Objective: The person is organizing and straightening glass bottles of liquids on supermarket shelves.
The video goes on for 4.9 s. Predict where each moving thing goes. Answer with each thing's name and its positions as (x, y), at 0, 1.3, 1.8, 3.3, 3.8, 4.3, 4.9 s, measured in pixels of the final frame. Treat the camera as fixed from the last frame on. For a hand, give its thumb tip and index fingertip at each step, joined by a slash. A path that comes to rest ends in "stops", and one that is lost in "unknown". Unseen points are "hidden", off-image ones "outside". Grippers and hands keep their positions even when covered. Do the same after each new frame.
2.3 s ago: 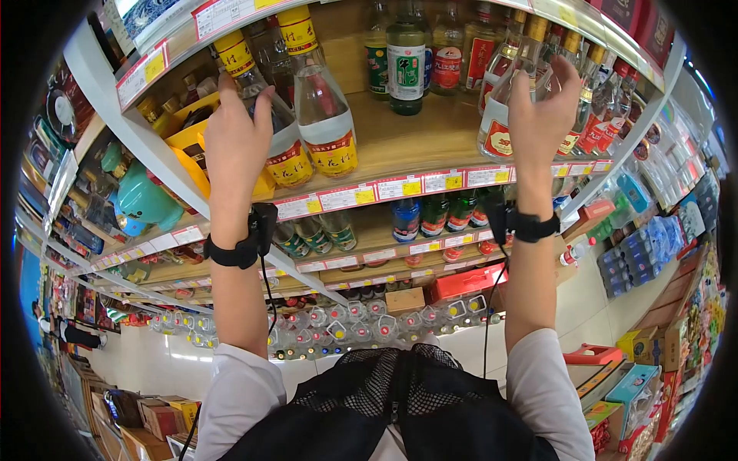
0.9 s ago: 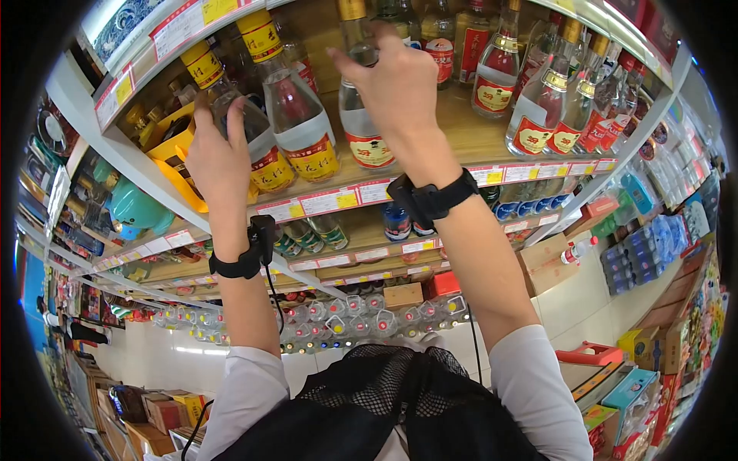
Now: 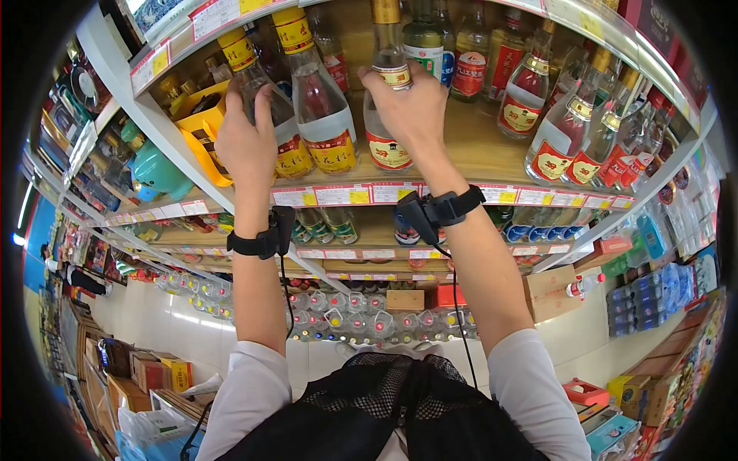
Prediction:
clear gold-capped bottle with red and cream label: (562, 133) (562, 133) (562, 133) (441, 114) stops
clear gold-capped bottle with red and cream label: (596, 141) (596, 141) (596, 141) (596, 141) (596, 141) (596, 141) (565, 137)
left hand: (267, 87)/(240, 79) (265, 88)/(242, 78) (287, 144)/(247, 119) (398, 208)/(396, 181) (397, 54)/outside (400, 37)/outside (398, 39)/outside
right hand: (367, 68)/(384, 71) (359, 74)/(378, 76) (537, 113)/(568, 100) (433, 58)/(466, 33) (541, 162)/(550, 150) (613, 122)/(642, 109) (572, 89)/(600, 77)

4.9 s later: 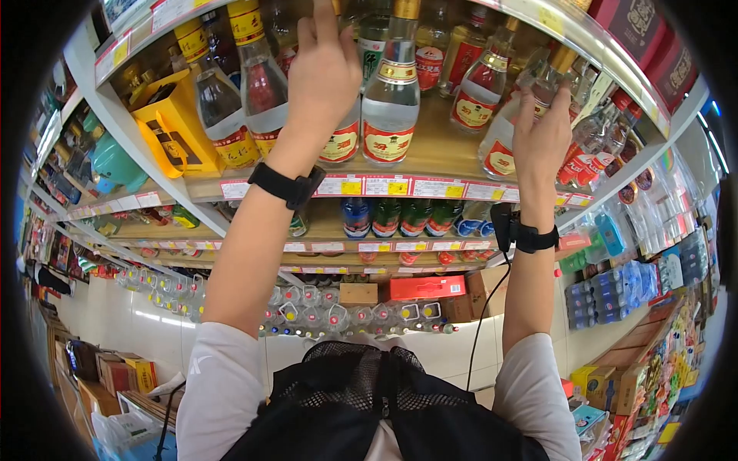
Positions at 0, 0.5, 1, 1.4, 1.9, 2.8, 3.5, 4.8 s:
clear gold-capped bottle with red and cream label: (515, 133) (449, 121) stops
clear red-capped bottle with red label: (589, 148) (589, 148) (589, 148) (589, 148) (589, 148) (544, 135) (515, 125) (500, 127)
clear red-capped bottle with red label: (609, 150) (609, 150) (609, 150) (609, 150) (609, 150) (609, 150) (609, 150) (556, 138)
right hand: (528, 85)/(560, 75) (457, 70)/(488, 51) (439, 59)/(483, 49) (436, 62)/(484, 53) (600, 132)/(623, 136) (569, 83)/(582, 68) (536, 69)/(564, 49) (555, 110)/(582, 116)

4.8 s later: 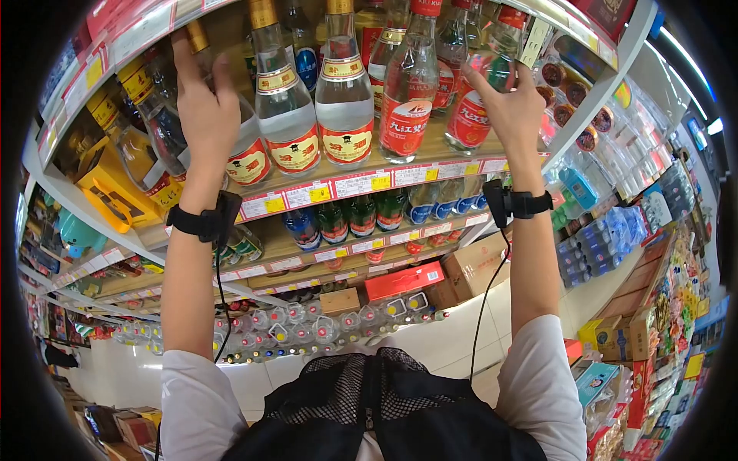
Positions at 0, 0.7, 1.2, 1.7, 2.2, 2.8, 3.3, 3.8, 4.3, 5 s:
clear red-capped bottle with red label: (480, 98) (453, 103) stops
dark blue glass bottle: (302, 228) (302, 228) (302, 228) (302, 228) (302, 228) (298, 230) (269, 236) (263, 238) (265, 238) (268, 234)
left hand: (222, 55)/(182, 33) (224, 54)/(184, 34) (223, 55)/(181, 35) (236, 89)/(191, 53) (275, 373)/(274, 354) (251, 360)/(245, 341) (245, 360)/(238, 342) (246, 361)/(239, 342) (250, 356)/(242, 339) (301, 266)/(295, 260)
right hand: (467, 67)/(506, 66) (440, 56)/(482, 69) (476, 92)/(488, 98) (423, 323)/(428, 320) (377, 311)/(382, 306) (280, 200)/(291, 190) (247, 210)/(255, 198) (240, 209)/(250, 197) (244, 212)/(256, 197) (352, 255)/(355, 251)

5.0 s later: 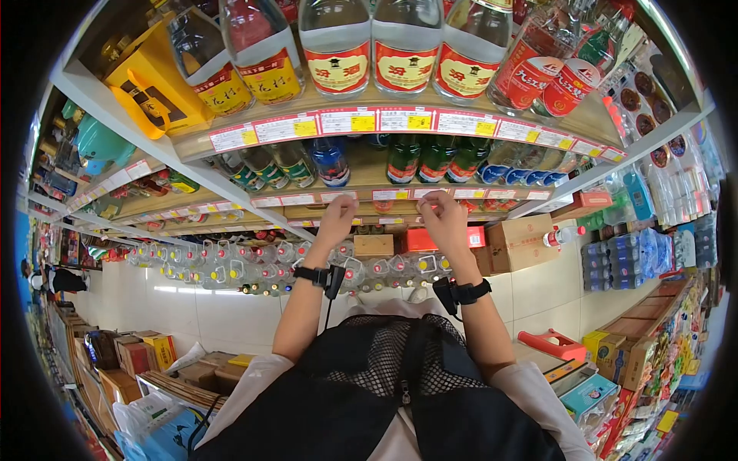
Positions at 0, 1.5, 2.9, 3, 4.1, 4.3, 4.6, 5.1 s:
green glass bottle with red label: (402, 159) (367, 163) stops
green glass bottle with red label: (435, 159) (435, 159) (428, 159) (421, 159) (395, 158) stops
green glass bottle with red label: (466, 159) (466, 159) (466, 159) (466, 159) (466, 159) (466, 159) (461, 161) (439, 159)
left hand: (356, 203)/(350, 195) (340, 232)/(342, 228) (323, 267)/(323, 261) (323, 271)/(324, 265) (325, 279)/(325, 271) (328, 280)/(328, 272) (334, 278)/(335, 270) (330, 281)/(333, 276)
right hand: (422, 200)/(424, 196) (360, 128)/(369, 127) (432, 128)/(444, 126) (423, 128)/(434, 124) (392, 129)/(409, 121) (443, 138)/(457, 134) (473, 130)/(492, 126) (439, 126)/(457, 122)

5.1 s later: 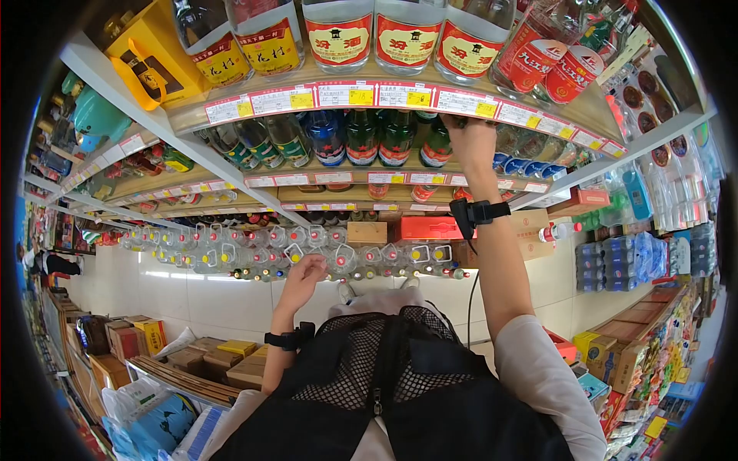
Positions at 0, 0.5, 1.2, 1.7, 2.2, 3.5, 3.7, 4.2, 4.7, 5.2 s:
clear blue-capped bottle with blue label: (503, 150) (503, 150) (503, 150) (496, 147) (587, 185) (623, 83) (621, 82) (615, 80) stops
left hand: (321, 264)/(324, 258) (323, 261)/(325, 257) (352, 255)/(354, 247) (366, 253)/(366, 247) (381, 252)/(380, 245) (395, 251)/(393, 243) (392, 250)/(391, 243) (394, 253)/(393, 246) (393, 262)/(394, 250) (397, 261)/(397, 252)
right hand: (439, 109)/(458, 106) (429, 108)/(447, 105) (514, 132)/(528, 126) (488, 124)/(498, 122) (610, 190)/(618, 176) (642, 39)/(644, 50) (640, 37)/(643, 44) (635, 36)/(638, 41) (630, 144)/(630, 139) (525, 139)/(537, 133)

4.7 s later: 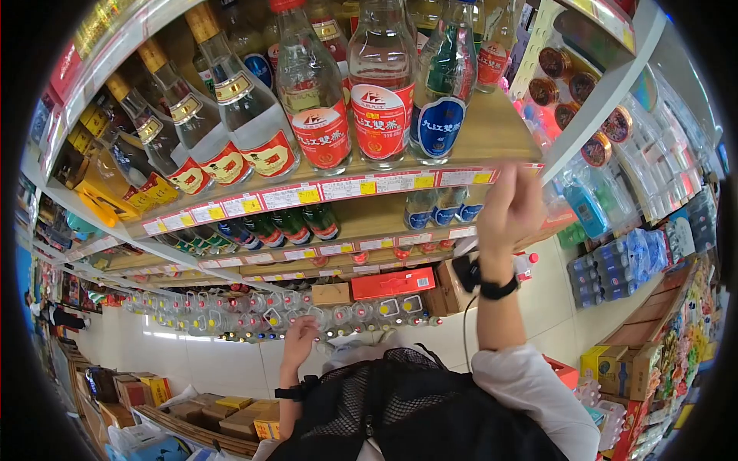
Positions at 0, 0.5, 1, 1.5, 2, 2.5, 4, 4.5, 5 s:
clear blue-capped bottle with blue label: (420, 210) (417, 213) (411, 231) (593, 178) (532, 101) (500, 96) stops
clear blue-capped bottle with blue label: (446, 206) (446, 206) (446, 206) (446, 206) (446, 206) (446, 206) (440, 206) (416, 250) (596, 184)
left hand: (312, 328)/(313, 317) (313, 327)/(315, 319) (317, 323)/(318, 314) (327, 313)/(329, 306) (326, 313)/(326, 306) (326, 306)/(327, 301) (266, 332)/(269, 327) (270, 332)/(272, 326) (314, 316)/(316, 310)
right hand: (502, 166)/(501, 159) (411, 192)/(428, 180) (412, 238)/(421, 215) (629, 186)/(653, 178) (544, 59)/(564, 50) (510, 25)/(517, 30) (440, 180)/(459, 167) (410, 251)/(426, 245) (621, 180)/(626, 171)

